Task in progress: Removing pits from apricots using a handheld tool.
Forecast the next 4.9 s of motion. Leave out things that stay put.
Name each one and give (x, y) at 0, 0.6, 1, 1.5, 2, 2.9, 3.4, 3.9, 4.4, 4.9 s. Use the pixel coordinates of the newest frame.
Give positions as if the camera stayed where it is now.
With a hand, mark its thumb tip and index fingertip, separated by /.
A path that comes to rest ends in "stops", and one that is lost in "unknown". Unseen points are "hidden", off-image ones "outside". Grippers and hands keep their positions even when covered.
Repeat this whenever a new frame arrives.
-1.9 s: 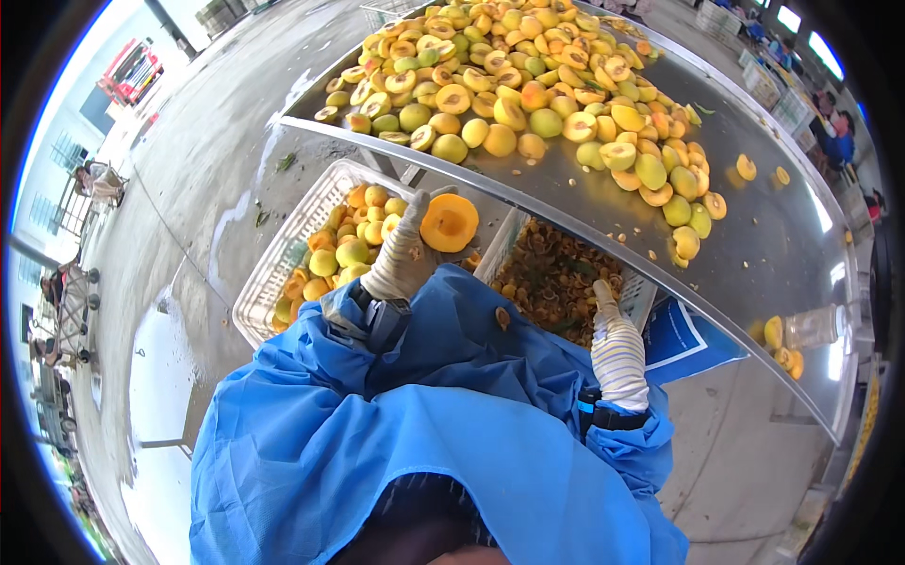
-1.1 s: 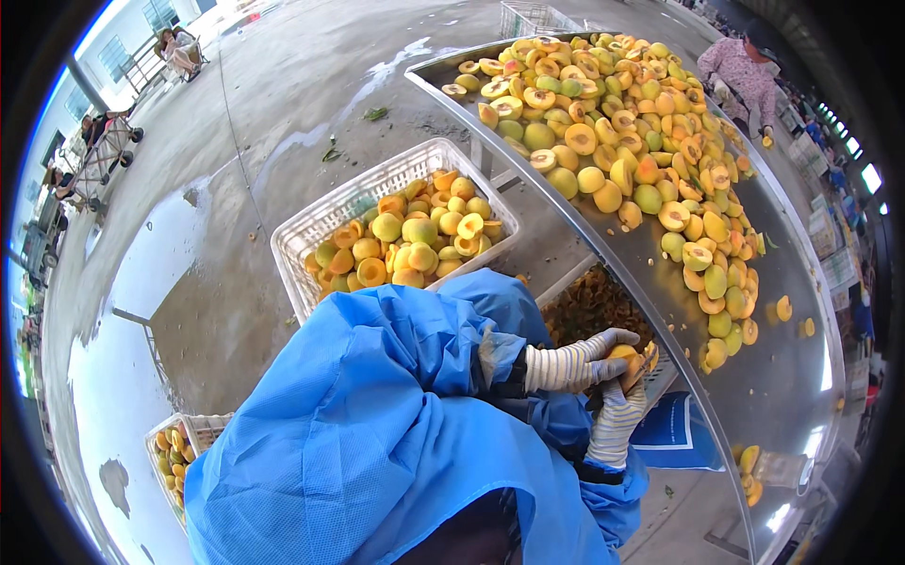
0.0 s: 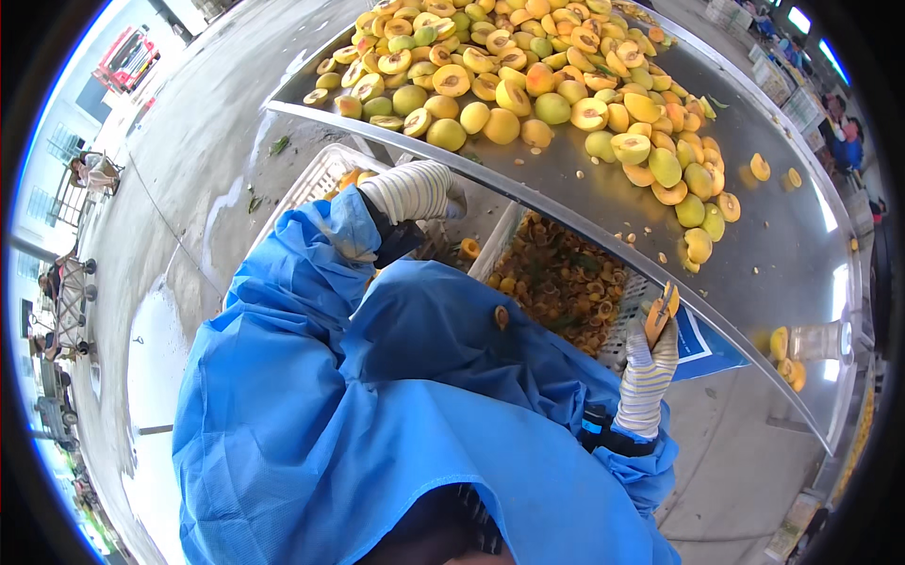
wooden-handled pitting tool: (658, 315) (640, 317) (634, 313) (622, 305) (624, 305) (617, 310) (609, 308) (603, 301) (588, 307) (581, 303)
left hand: (454, 213)/(457, 208) (483, 243)/(489, 238) (490, 256)/(494, 248) (487, 235)/(500, 213) (396, 235)/(400, 211) (338, 231)/(324, 208) (347, 283)/(350, 257) (296, 307)/(278, 293) (300, 311)/(296, 293) (479, 132)/(485, 100)
right hand: (636, 320)/(648, 310) (614, 327)/(631, 306) (610, 320)/(623, 308) (600, 314)/(609, 305) (605, 312)/(616, 297) (599, 313)/(608, 301) (594, 315)/(605, 297) (587, 311)/(597, 296) (574, 321)/(583, 306) (568, 316)/(580, 306)

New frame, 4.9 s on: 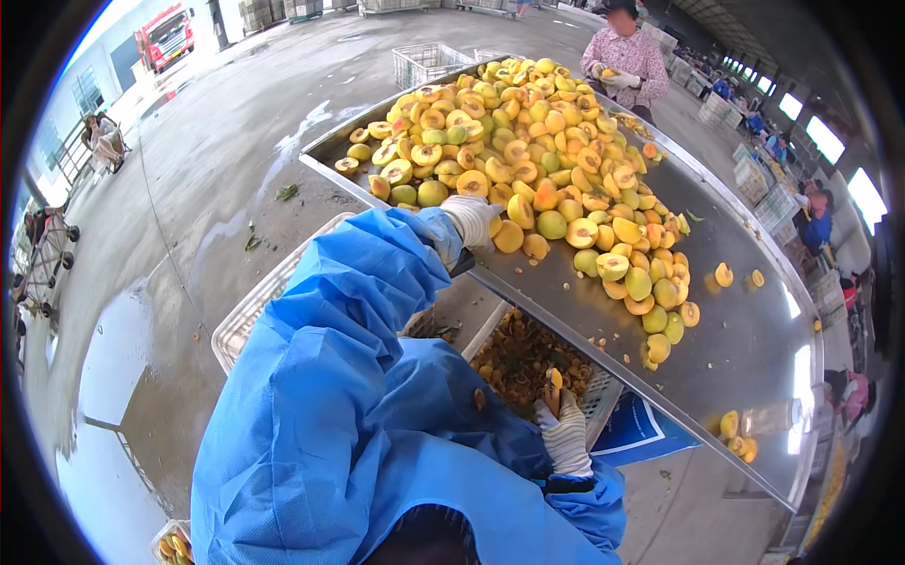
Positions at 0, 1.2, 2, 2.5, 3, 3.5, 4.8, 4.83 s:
wooden-handled pitting tool: (552, 394) (564, 386) (526, 392) (523, 391) (565, 387) (563, 403) (549, 392) (546, 393)
yellow apricot half: (492, 226) (537, 363) (528, 372) (525, 371) (532, 363) hidden hidden hidden
yellow-green apricot half: (464, 238) (464, 238) (464, 238) (464, 238) (464, 238) (464, 238) (544, 373) (543, 375)
left hand: (486, 237)/(495, 209) (536, 333)/(551, 332) (535, 337)/(541, 341) (537, 337)/(539, 345) (531, 326)/(540, 328) (465, 296)/(459, 294) (549, 343)/(563, 356) (548, 344)/(562, 359)
right hand: (539, 404)/(550, 396) (551, 395)/(563, 384) (516, 403)/(520, 400) (524, 397)/(508, 404) (552, 393)/(555, 395) (550, 412)/(567, 409) (537, 403)/(550, 403) (535, 404)/(549, 405)

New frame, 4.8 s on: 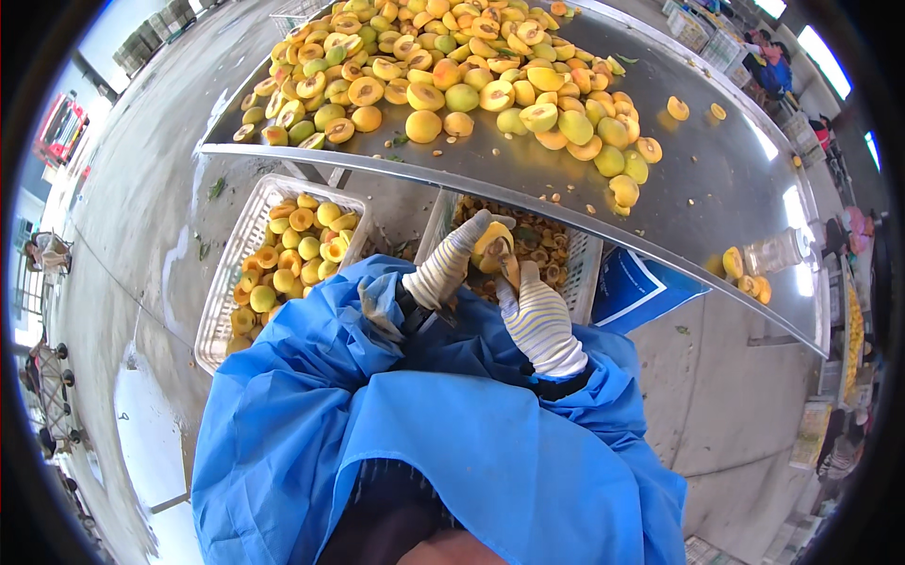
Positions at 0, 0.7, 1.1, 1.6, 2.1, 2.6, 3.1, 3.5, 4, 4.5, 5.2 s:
wooden-handled pitting tool: (509, 266) (489, 274) (486, 276) (493, 274) (501, 277) (540, 273) (548, 279) (540, 268) (512, 268) (529, 255) (500, 271)
yellow-green apricot half: (492, 246) (487, 248) (484, 255) (494, 249) (506, 252) (423, 218) hidden hidden hidden hidden hidden
golden apricot half: (423, 126) (423, 126) (423, 126) (423, 126) (423, 126) (423, 126) (428, 125) (447, 133) (503, 244) (502, 240) (494, 250)
left hand: (483, 210)/(512, 223) (481, 218)/(501, 236) (482, 220)/(498, 238) (485, 220)/(505, 229) (495, 216)/(523, 239) (426, 201)/(429, 197) (427, 134)/(418, 107) (449, 113)/(456, 116) (490, 208)/(515, 229) (494, 220)/(507, 223) (482, 214)/(503, 225)
right hand: (500, 281)/(519, 278) (475, 290)/(487, 279) (472, 295)/(472, 274) (489, 281)/(478, 287) (512, 278)/(498, 301) (534, 287)/(547, 273) (546, 292)/(555, 273) (532, 284)/(541, 262) (506, 284)/(520, 269) (508, 277)/(522, 270) (489, 288)/(507, 277)

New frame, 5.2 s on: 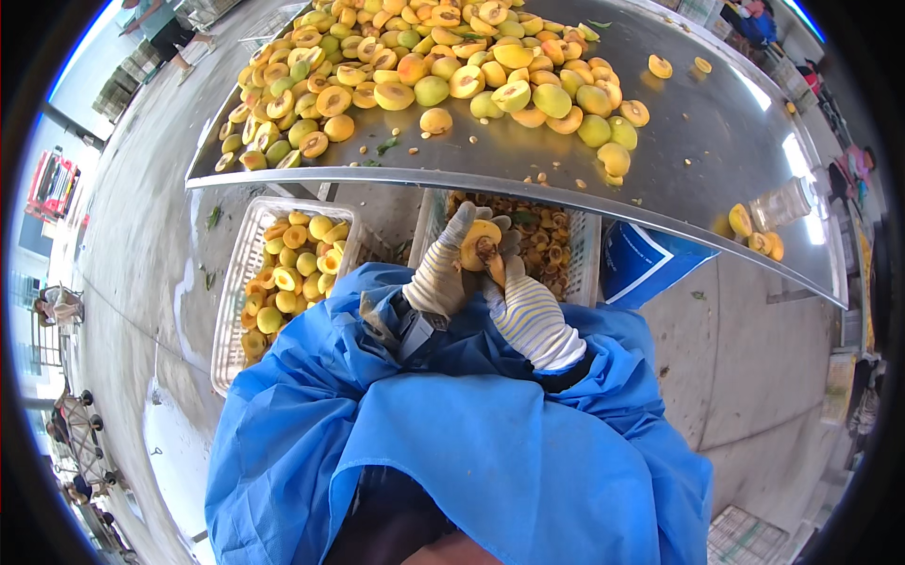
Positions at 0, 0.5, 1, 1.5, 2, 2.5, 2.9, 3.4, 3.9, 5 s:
wooden-handled pitting tool: (493, 263) (497, 264) (491, 267) (496, 272) (497, 285) (492, 287) (502, 278) (500, 272) (539, 251) (519, 255)
golden apricot half: (479, 244) (478, 247) (476, 250) (490, 242) (484, 242) (490, 264) (507, 249) (498, 243) (334, 229) hidden
large yellow apricot half: (394, 96) (394, 96) (394, 96) (394, 96) (394, 96) (394, 96) (394, 96) (394, 96) (394, 96) (463, 199)
left hand: (462, 208)/(488, 215) (471, 212)/(492, 217) (469, 217)/(486, 217) (484, 223)/(497, 220) (500, 227)/(501, 223) (496, 229)/(510, 246) (500, 222)/(517, 222) (483, 209)/(519, 215) (358, 229)/(352, 220) (449, 186)/(464, 176)
right hand: (484, 283)/(502, 268) (491, 282)/(508, 269) (482, 282)/(498, 261) (490, 278)/(485, 300) (497, 265)/(482, 292) (495, 283)/(485, 314) (505, 271)/(493, 298) (516, 265)/(496, 290) (534, 268)/(540, 267) (505, 275)/(515, 265)

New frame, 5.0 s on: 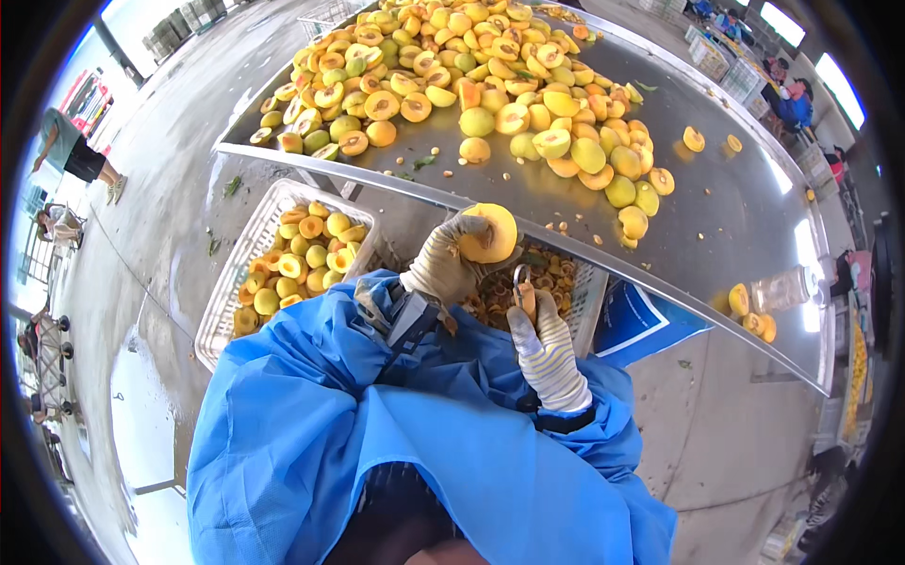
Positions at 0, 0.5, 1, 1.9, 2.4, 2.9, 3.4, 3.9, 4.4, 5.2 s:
wooden-handled pitting tool: (526, 297) (514, 300) (496, 313) (490, 307) (489, 314) (526, 308) (544, 320) (533, 319) (514, 318) (525, 308)
large yellow apricot half: (486, 233) (506, 283) (494, 296) (497, 283) (505, 290) (472, 265) hidden hidden hidden hidden
yellow-orange apricot half: (382, 106) (382, 106) (382, 106) (382, 106) (382, 106) (382, 106) (382, 106) hidden hidden (470, 187)
round orange apricot half: (380, 133) (380, 133) (380, 133) (380, 133) (380, 133) (380, 133) (380, 133) (380, 133) (412, 171) (384, 164)
left hand: (477, 217)/(491, 211) (500, 254)/(516, 257) (499, 260)/(505, 270) (498, 247)/(506, 259) (508, 244)/(520, 269) (456, 218)/(488, 235) (277, 280)/(258, 273) (383, 110)/(375, 92) (419, 156)/(419, 140) (488, 182)/(481, 161)
right hand: (511, 312)/(521, 305) (505, 315)/(525, 310) (488, 328)/(494, 318) (473, 320)/(486, 317) (494, 310)/(476, 336) (543, 303)/(513, 323) (542, 336)/(545, 289) (523, 335)/(539, 297) (509, 334)/(520, 297) (513, 327)/(523, 303)

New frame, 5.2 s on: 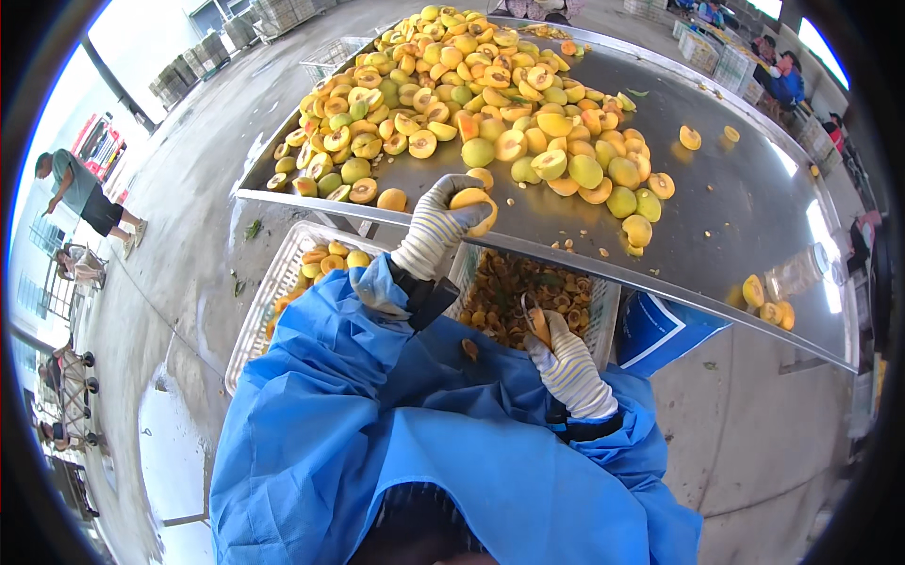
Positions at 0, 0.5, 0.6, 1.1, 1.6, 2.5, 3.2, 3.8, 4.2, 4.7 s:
wooden-handled pitting tool: (537, 322) (539, 313) (532, 315) (524, 333) (516, 331) (542, 322) (535, 326) (547, 311) (532, 319) (520, 325)
yellow-orange apricot half: (474, 212) (532, 290) (526, 293) (517, 306) (519, 306) (508, 291) hidden hidden hidden hidden
small orange apricot half: (479, 177) (479, 177) (479, 177) (479, 177) (479, 177) (479, 177) (479, 177) (507, 236) (519, 297) (524, 297)
left hand: (488, 205)/(480, 186) (517, 264)/(540, 269) (510, 262)/(536, 269) (516, 267)/(534, 293) (521, 268)/(534, 290) (503, 248)/(524, 259) (463, 185)/(459, 163) (492, 218)/(523, 208) (509, 262)/(538, 272) (513, 266)/(533, 276)
right hand: (527, 341)/(536, 317) (530, 329)/(545, 322) (524, 331)/(542, 323) (515, 348)/(516, 340) (512, 343)/(510, 330) (557, 325)/(532, 344) (525, 339)/(537, 328) (535, 329)/(539, 318) (521, 334)/(540, 325) (508, 339)/(521, 314)

